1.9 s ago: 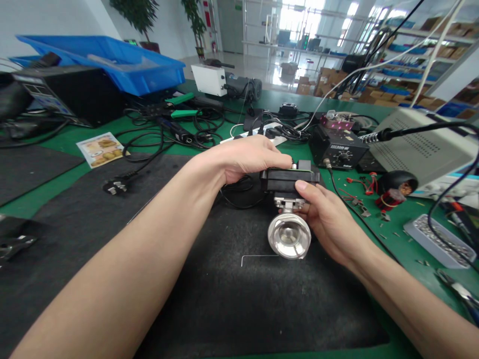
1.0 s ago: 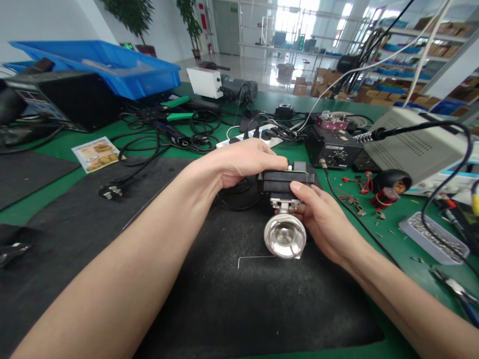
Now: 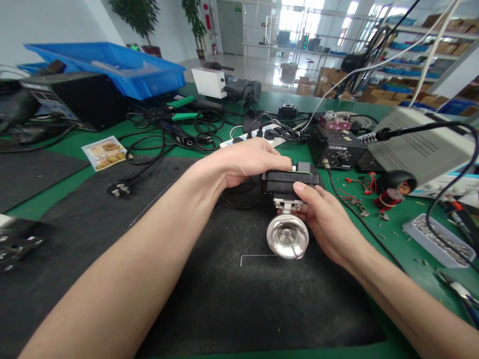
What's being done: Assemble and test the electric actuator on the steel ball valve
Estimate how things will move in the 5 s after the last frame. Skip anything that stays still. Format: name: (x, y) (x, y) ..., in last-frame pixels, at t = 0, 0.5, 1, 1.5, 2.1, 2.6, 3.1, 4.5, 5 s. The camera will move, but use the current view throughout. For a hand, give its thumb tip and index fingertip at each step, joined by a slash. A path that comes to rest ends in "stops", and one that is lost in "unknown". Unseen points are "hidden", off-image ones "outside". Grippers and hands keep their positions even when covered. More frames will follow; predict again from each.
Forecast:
steel ball valve with black electric actuator: (289, 205) (289, 205) (289, 205) (282, 209) (275, 211) (283, 205) stops
left hand: (294, 171)/(287, 178) (293, 169)/(288, 178) (284, 185)/(289, 164) (281, 189)/(279, 180) (272, 194)/(272, 180) (275, 187)/(269, 176) stops
right hand: (297, 184)/(291, 182) (296, 183)/(291, 181) (299, 183)/(291, 179) (295, 178)/(288, 175) (277, 126)/(280, 124) (277, 131)/(280, 127) (277, 118)/(282, 126) stops

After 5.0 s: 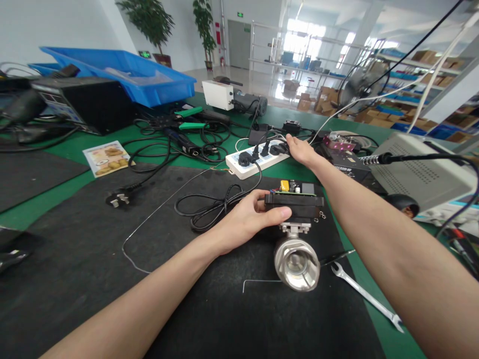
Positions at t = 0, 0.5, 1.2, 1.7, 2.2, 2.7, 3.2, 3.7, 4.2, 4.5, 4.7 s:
steel ball valve with black electric actuator: (296, 229) (296, 229) (297, 227) (298, 226) (298, 226) (298, 226) (295, 228) (294, 224) (293, 218) stops
left hand: (291, 211)/(282, 197) (290, 211)/(282, 198) (293, 211)/(282, 197) (294, 209)/(285, 197) (292, 210)/(283, 197) (292, 210)/(282, 196) (293, 212)/(277, 195) (290, 219)/(277, 195) (285, 222)/(275, 194) (289, 216)/(275, 194) (293, 210)/(276, 193)

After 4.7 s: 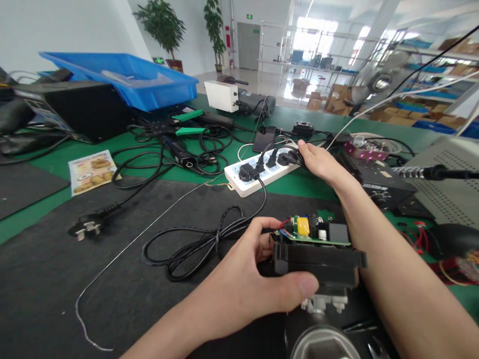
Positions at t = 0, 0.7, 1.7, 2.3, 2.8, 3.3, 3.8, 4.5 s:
steel ball valve with black electric actuator: (320, 295) (325, 298) (325, 296) (326, 297) (325, 305) stops
left hand: (320, 284)/(289, 231) (325, 272)/(291, 232) (323, 271)/(292, 233) (323, 272)/(291, 232) (323, 289)/(288, 233) stops

